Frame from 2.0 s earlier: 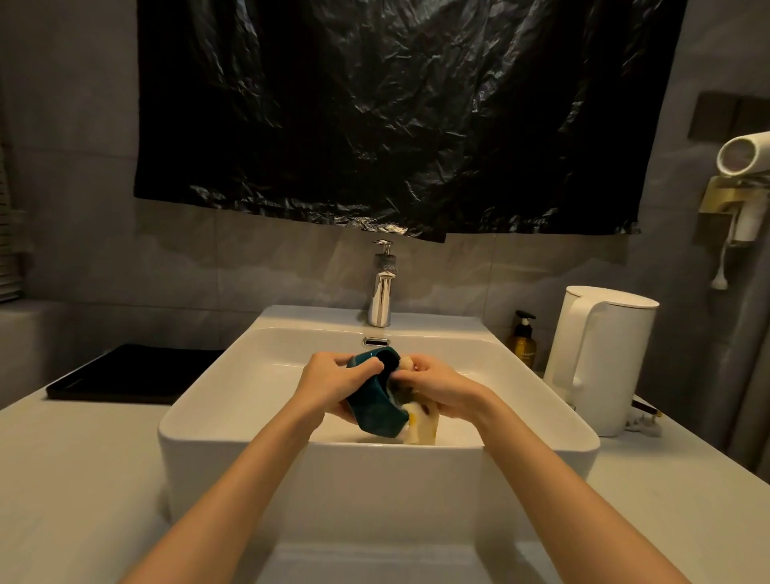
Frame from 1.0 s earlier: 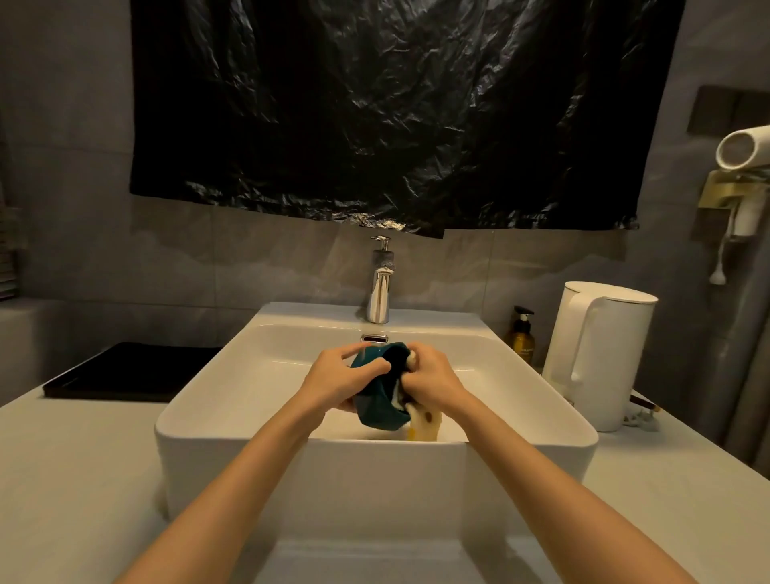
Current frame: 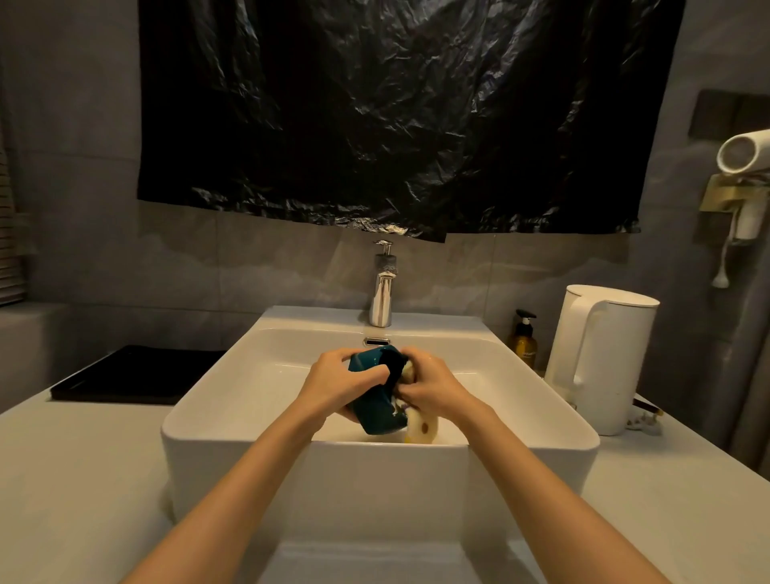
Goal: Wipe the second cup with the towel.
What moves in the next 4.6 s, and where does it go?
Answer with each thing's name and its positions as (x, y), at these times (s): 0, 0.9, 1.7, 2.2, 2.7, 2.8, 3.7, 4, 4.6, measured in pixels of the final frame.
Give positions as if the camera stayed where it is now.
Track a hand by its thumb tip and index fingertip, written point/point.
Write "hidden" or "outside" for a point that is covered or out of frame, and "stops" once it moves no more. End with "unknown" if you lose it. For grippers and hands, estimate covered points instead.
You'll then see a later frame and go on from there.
teal faceted ceramic cup: (378, 390) (382, 383) (378, 388) (380, 395) (370, 384) (371, 385) (400, 327) (377, 331) (371, 356)
yellow spotted towel: (417, 415) (415, 408) (416, 397) (415, 398) (408, 400) (409, 401) (420, 354) (397, 372) (390, 379)
left hand: (387, 368)/(373, 350) (389, 381)/(380, 346) (387, 376)/(376, 353) (387, 379)/(381, 367) (380, 371)/(372, 348) (383, 373)/(373, 348) (352, 314)/(357, 327) (353, 312)/(362, 316) (373, 335)/(369, 336)
right hand: (391, 383)/(385, 356) (401, 363)/(395, 348) (398, 368)/(396, 366) (403, 368)/(398, 373) (395, 376)/(387, 369) (395, 379)/(387, 368) (404, 325)/(425, 305) (384, 355)/(397, 309) (398, 359)/(401, 337)

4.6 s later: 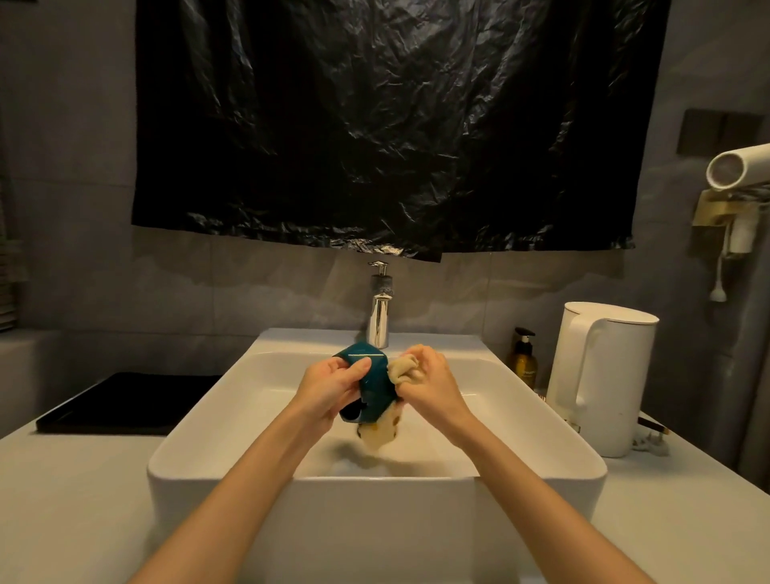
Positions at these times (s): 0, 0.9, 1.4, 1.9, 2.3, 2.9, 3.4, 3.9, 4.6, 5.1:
teal faceted ceramic cup: (367, 382) (358, 388) (371, 391) (380, 386) (375, 382) (389, 385) (394, 367) (397, 372) (360, 378) (375, 386)
yellow spotted towel: (387, 406) (387, 391) (399, 387) (402, 381) (392, 360) (422, 397) (396, 438) (398, 429) (361, 355) (404, 406)
left hand: (369, 361)/(365, 361) (364, 360)/(369, 362) (384, 388)/(381, 377) (393, 402)/(394, 384) (391, 402)/(399, 378) (397, 411)/(397, 398) (399, 397)/(402, 382) (401, 371)/(400, 350) (382, 386)/(385, 364) (391, 385)/(391, 370)
right hand: (395, 384)/(398, 361) (378, 368)/(370, 353) (388, 358)/(378, 346) (402, 362)/(386, 354) (396, 359)/(385, 350) (412, 344)/(400, 344) (410, 331)/(387, 347) (385, 340)/(391, 339) (370, 373)/(361, 358) (396, 350)/(379, 341)

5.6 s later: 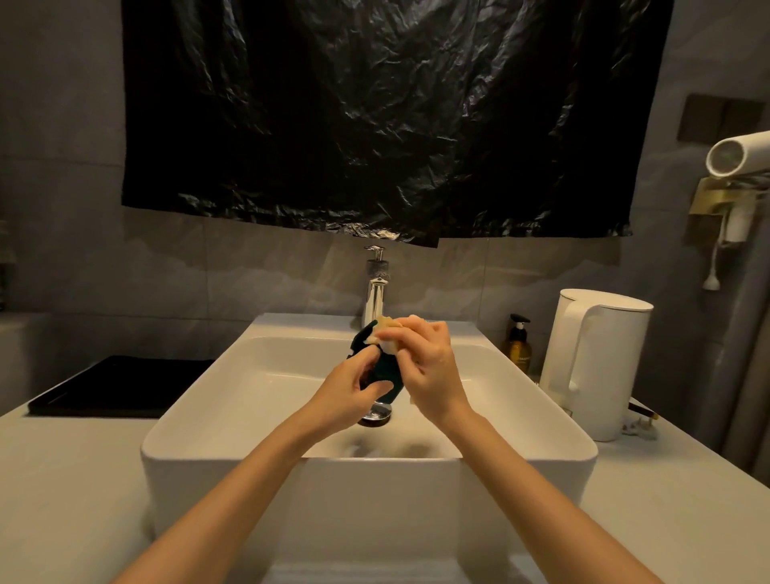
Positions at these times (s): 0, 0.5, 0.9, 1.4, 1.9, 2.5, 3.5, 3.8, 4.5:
teal faceted ceramic cup: (378, 364) (386, 368) (403, 359) (399, 360) (371, 372) (375, 368) (398, 372) (405, 360) (392, 362)
yellow spotted towel: (387, 337) (411, 396) (388, 424) (405, 419) (401, 390) (388, 404) (414, 413) (411, 423) (415, 420)
left hand: (391, 379)/(399, 358) (395, 393)/(401, 380) (397, 386)/(407, 375) (402, 350)/(405, 337) (390, 358)/(386, 343) (393, 364)/(393, 342) (409, 393)/(411, 374) (409, 385)/(417, 362) (404, 365)/(400, 343)
right hand: (403, 340)/(375, 333) (412, 323)/(391, 328) (429, 314)/(386, 343) (395, 323)/(397, 319) (387, 342)/(371, 326) (386, 347)/(364, 340) (415, 323)/(397, 329) (426, 312)/(392, 351) (396, 313)/(385, 329)

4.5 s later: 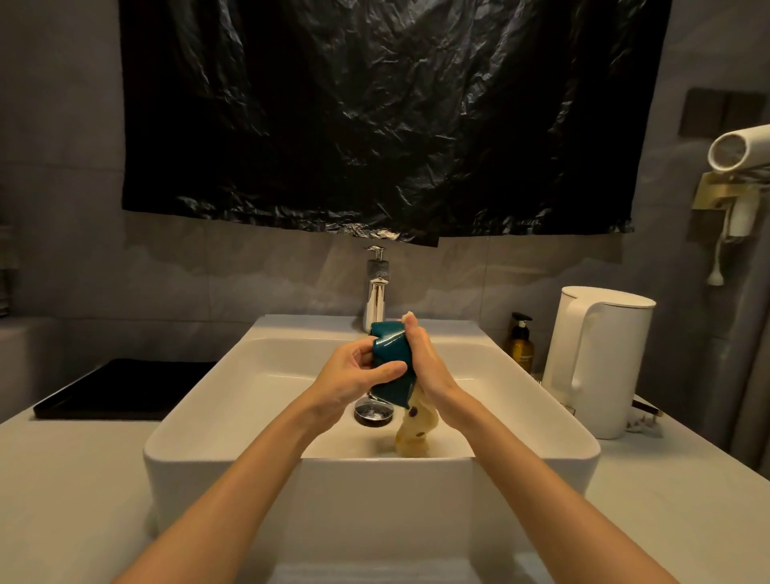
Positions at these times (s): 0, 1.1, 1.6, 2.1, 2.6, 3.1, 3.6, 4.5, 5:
teal faceted ceramic cup: (392, 362) (375, 367) (380, 367) (406, 360) (388, 349) (379, 349) (375, 347) (364, 333) (350, 333)
yellow spotted towel: (416, 420) (398, 384) (405, 385) (434, 380) (433, 364) (420, 395) (435, 407) (434, 418) (417, 420)
left hand: (405, 365)/(401, 343) (396, 362)/(390, 339) (399, 370)/(397, 345) (416, 384)/(413, 348) (387, 349)/(398, 329) (375, 332)/(385, 323) (364, 329)/(377, 319) (341, 320)/(360, 310) (326, 317)/(340, 313)
right hand: (396, 313)/(385, 329) (374, 322)/(366, 323) (388, 330)/(365, 329) (407, 309)/(394, 321) (421, 307)/(408, 298) (412, 323)/(397, 293) (414, 334)/(401, 305) (406, 349)/(397, 329) (398, 358)/(389, 337)

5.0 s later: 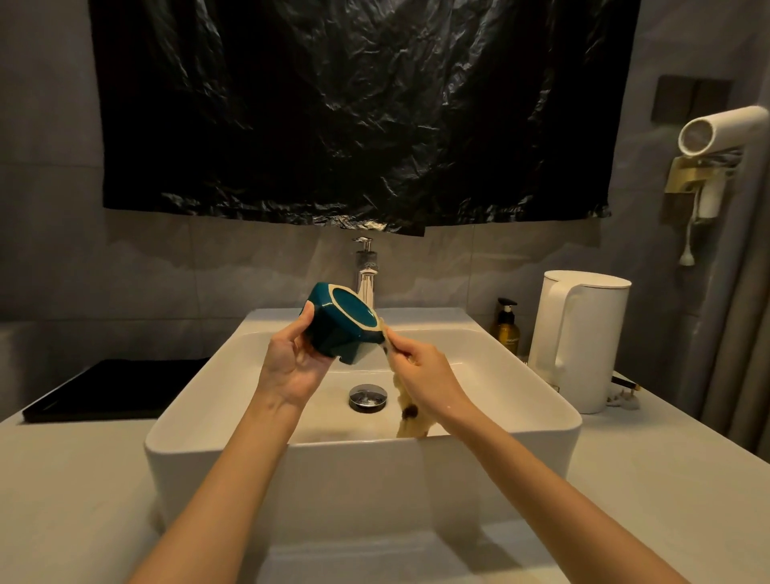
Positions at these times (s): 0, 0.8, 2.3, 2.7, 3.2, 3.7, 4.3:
teal faceted ceramic cup: (343, 323) (326, 327) (367, 344) (353, 336) (353, 336) (357, 338) (363, 335)
yellow spotted towel: (410, 403) (386, 425) (404, 279) (374, 304) (387, 337) (392, 340) (392, 325)
left hand: (318, 308)/(332, 303) (304, 308)/(316, 310) (352, 322)/(363, 322) (335, 310)/(353, 312) (338, 313)/(352, 311) (345, 316)/(360, 314) (342, 311)/(359, 311)
right hand: (390, 344)/(380, 325) (371, 364)/(359, 323) (435, 220)/(424, 211) (363, 311)/(360, 291) (384, 323)/(382, 307) (382, 316)/(383, 307) (381, 306)/(380, 295)

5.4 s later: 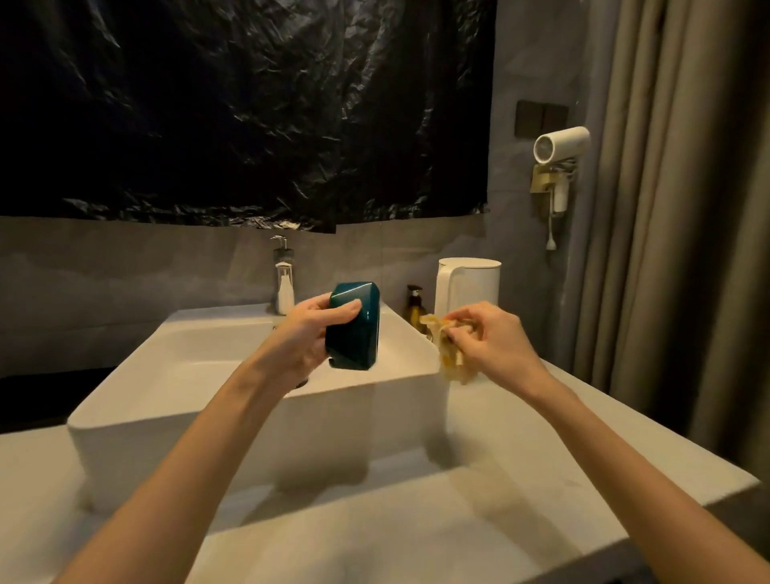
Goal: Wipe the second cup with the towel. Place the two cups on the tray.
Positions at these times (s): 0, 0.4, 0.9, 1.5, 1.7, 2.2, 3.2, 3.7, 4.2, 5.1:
teal faceted ceramic cup: (354, 325) (402, 395) (350, 385) (252, 294) (242, 266) (157, 263) outside outside outside outside
yellow spotted towel: (450, 349) (496, 461) (506, 474) (506, 474) (506, 474) (506, 474) (506, 474) (506, 474) (506, 474) hidden
left hand: (361, 307)/(365, 301) (418, 410)/(421, 388) (348, 433)/(349, 427) (226, 338)/(240, 319) (215, 299)/(220, 273) (111, 264)/(101, 254) outside outside outside outside
right hand: (446, 324)/(443, 317) (495, 452)/(488, 446) (384, 417)/(356, 360) (274, 320)/(267, 302) (260, 285)/(255, 270) (189, 281)/(186, 270) outside outside outside outside

